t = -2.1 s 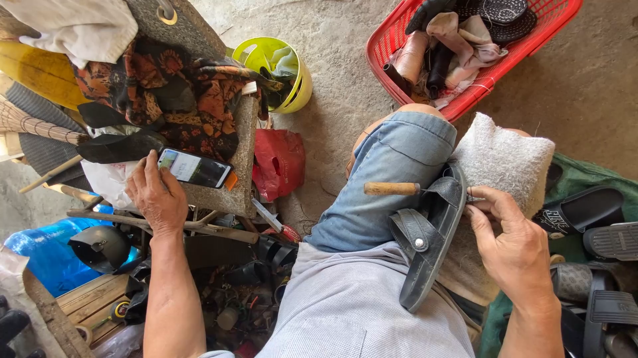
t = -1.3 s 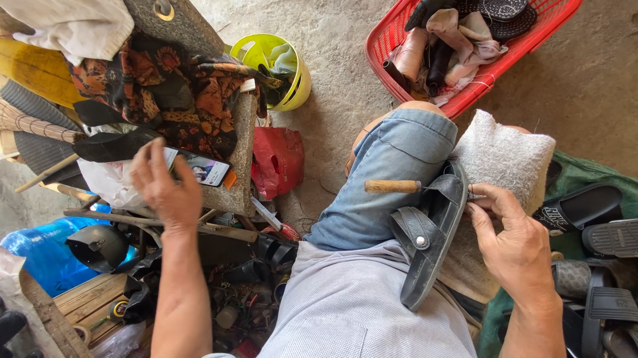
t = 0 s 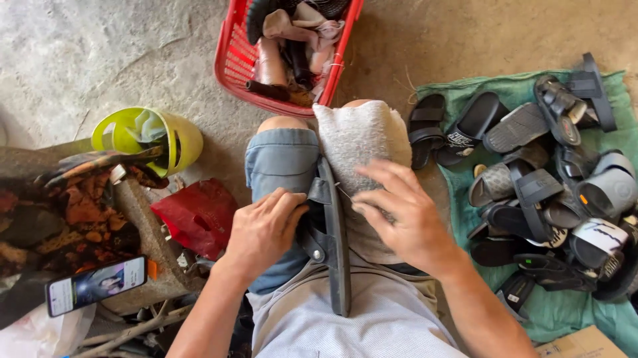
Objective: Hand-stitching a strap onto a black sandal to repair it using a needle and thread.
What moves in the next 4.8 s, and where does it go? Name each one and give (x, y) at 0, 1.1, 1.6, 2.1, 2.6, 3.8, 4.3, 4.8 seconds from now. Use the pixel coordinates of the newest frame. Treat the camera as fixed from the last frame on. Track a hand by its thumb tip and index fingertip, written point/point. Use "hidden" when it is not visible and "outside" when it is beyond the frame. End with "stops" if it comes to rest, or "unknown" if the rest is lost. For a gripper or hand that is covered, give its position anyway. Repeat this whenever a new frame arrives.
black ALDO sandal: (331, 235) (332, 228) (334, 233) (329, 236) (328, 236) (342, 242) (355, 230) (362, 227)
wooden-handled stitching awl: (297, 202) hidden hidden (288, 208) (253, 240) (303, 239) (325, 185) (327, 182)
left hand: (307, 207)/(305, 205) (303, 193)/(302, 197) (321, 208)/(294, 203) (315, 214)/(269, 225) (274, 245)/(242, 251) (322, 244)/(329, 229) (313, 184)/(336, 160) (319, 182)/(329, 143)
right hand: (356, 204)/(353, 202) (358, 197)/(345, 176) (360, 191)/(343, 184) (346, 196)/(330, 191) (354, 195)/(336, 193) (336, 226)/(315, 217) (391, 220)/(382, 235) (377, 222)/(372, 209)

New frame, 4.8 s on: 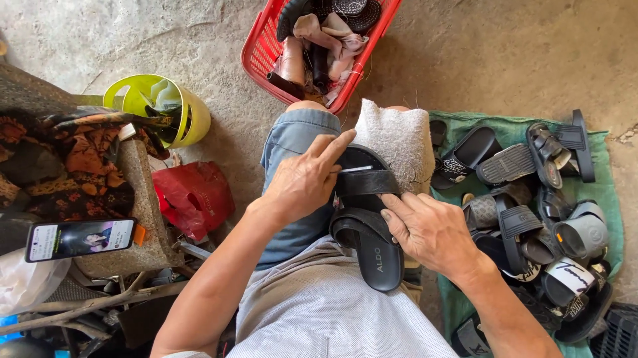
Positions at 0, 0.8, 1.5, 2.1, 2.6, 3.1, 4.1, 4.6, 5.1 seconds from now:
black ALDO sandal: (369, 217) (370, 209) (363, 212) (363, 212) (361, 213) (372, 213) (333, 206) (333, 206) (354, 205)
wooden-handled stitching awl: (341, 171) (338, 172) (321, 168) (304, 234) (343, 242) (318, 244) (280, 191) (227, 206) (102, 214)
black thread: hidden hidden (389, 198) (330, 263) (374, 213) hidden hidden (274, 195) hidden
left hand: (335, 168)/(352, 132) (330, 177)/(356, 168) (324, 166)/(335, 145) (321, 240)/(323, 239) (349, 228)/(357, 214) (348, 243)/(337, 208) (281, 194)/(297, 163) (252, 199)/(259, 199) (159, 204)/(162, 196)
right hand: (385, 212)/(381, 201) (389, 211)/(388, 192) (395, 225)/(396, 224) (322, 346)/(312, 315) (419, 246)/(423, 221) (396, 255)/(412, 224) (371, 186)/(369, 137) (338, 266)/(378, 193) (377, 246)/(392, 193)

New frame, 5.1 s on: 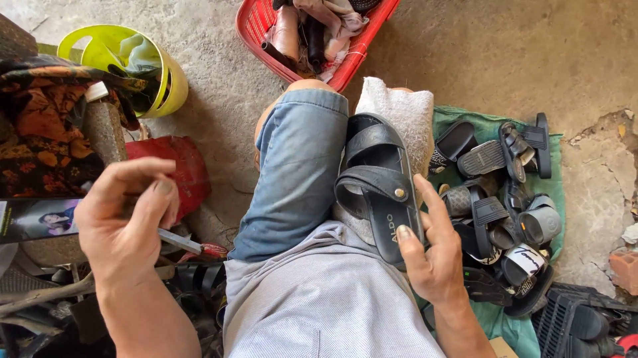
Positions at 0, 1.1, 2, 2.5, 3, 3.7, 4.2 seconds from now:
black ALDO sandal: (381, 189) (363, 193) (361, 192) (356, 193) (355, 184) (360, 192) (358, 196)
wooden-handled stitching awl: (95, 187) (313, 191) (315, 192) (314, 192) (336, 191) (273, 165) (289, 169)
black thread: hidden (305, 158) (304, 154) (302, 156) (308, 159) (394, 166) hidden
left hand: (165, 178)/(169, 169) (327, 184)/(343, 168) (324, 188)/(346, 171) (326, 184)/(342, 170) (330, 192)/(356, 170) (276, 160)/(282, 147) (280, 189)/(286, 151)
right hand: (405, 231)/(419, 179) (428, 179)/(426, 209) (385, 158)/(386, 151) (392, 167)/(385, 148) (387, 170)/(418, 189) (376, 225)/(403, 186) (365, 225)/(367, 217)

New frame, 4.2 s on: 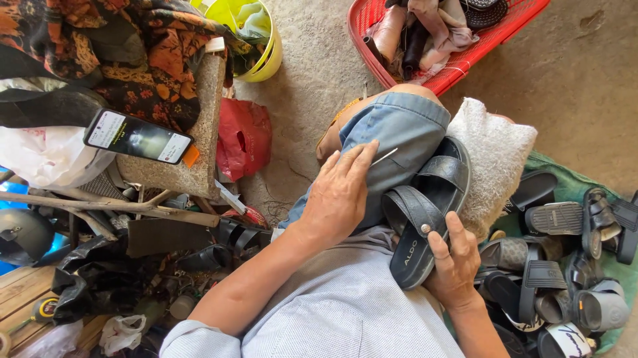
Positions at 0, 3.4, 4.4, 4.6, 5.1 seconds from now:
black ALDO sandal: (429, 211) hidden (536, 264) (526, 260) (523, 280)
wooden-handled stitching awl: (373, 163) (332, 68) (383, 180) (417, 177) (434, 193)
left hand: (357, 179)/(376, 144) (343, 73)/(338, 55) (382, 191)/(388, 172) (394, 202)/(415, 180) (411, 209)/(435, 191)

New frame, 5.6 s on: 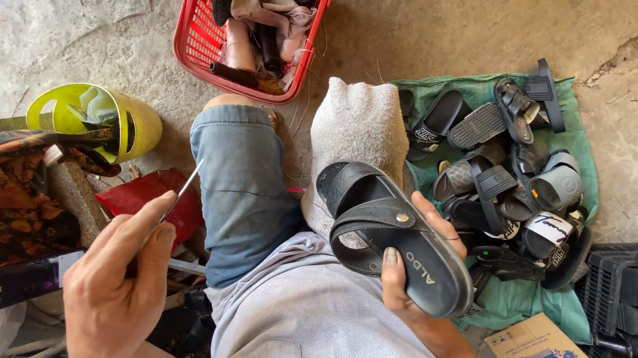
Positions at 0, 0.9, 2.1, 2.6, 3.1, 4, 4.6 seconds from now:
black ALDO sandal: (394, 237) (448, 184) (434, 199) (354, 242) (380, 245) (397, 240) (407, 239)
wooden-handled stitching awl: (169, 209) (284, 192) (251, 203) (252, 204) (236, 199) hidden hidden
left hand: (166, 227)/(167, 194) (271, 215)/(279, 190) (243, 219)/(250, 204) (242, 220)/(250, 206) (223, 217)/(237, 194) (332, 182)/(314, 189) (325, 177)/(317, 186)
right hand: (390, 252)/(431, 217) (467, 216)/(447, 214) (471, 199)/(450, 210) (361, 199)/(320, 236) (351, 280)/(415, 203) (362, 267)/(420, 199) (378, 274)/(429, 192)

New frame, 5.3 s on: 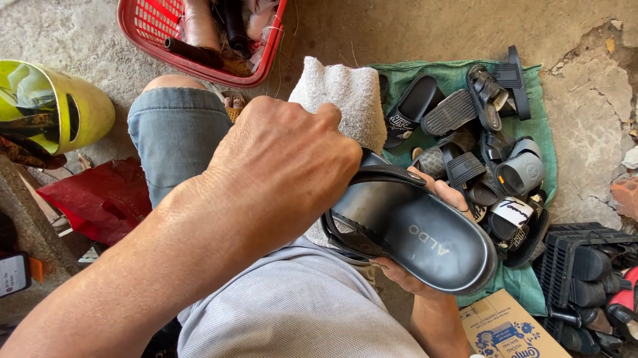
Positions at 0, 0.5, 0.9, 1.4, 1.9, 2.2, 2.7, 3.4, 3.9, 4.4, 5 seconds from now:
black ALDO sandal: (407, 221) (408, 214) (403, 214) (400, 215) (411, 198) (402, 210) (275, 237) (300, 207) (293, 210) (264, 222) (263, 213)
wooden-handled stitching awl: hidden hidden hidden hidden hidden hidden (216, 181) (248, 147) (253, 152) hidden hidden
left hand: (322, 156)/(316, 178) (319, 146)/(308, 164) (313, 155)/(302, 168) (301, 154)/(305, 166) (322, 156)/(315, 173) (316, 184)/(326, 176) (208, 194)/(225, 173) (241, 153)/(259, 141) (244, 160)/(261, 146) (248, 169)/(224, 175) (249, 167)/(216, 167)
right hand: (380, 261)/(437, 184) (388, 253)/(442, 177) (382, 259)/(437, 181) (379, 257)/(432, 179) (413, 247)/(451, 182) (393, 224)/(440, 182) (273, 251)/(267, 213) (304, 216)/(284, 184) (289, 218)/(282, 186) (270, 236)/(271, 194) (260, 233)/(276, 187)

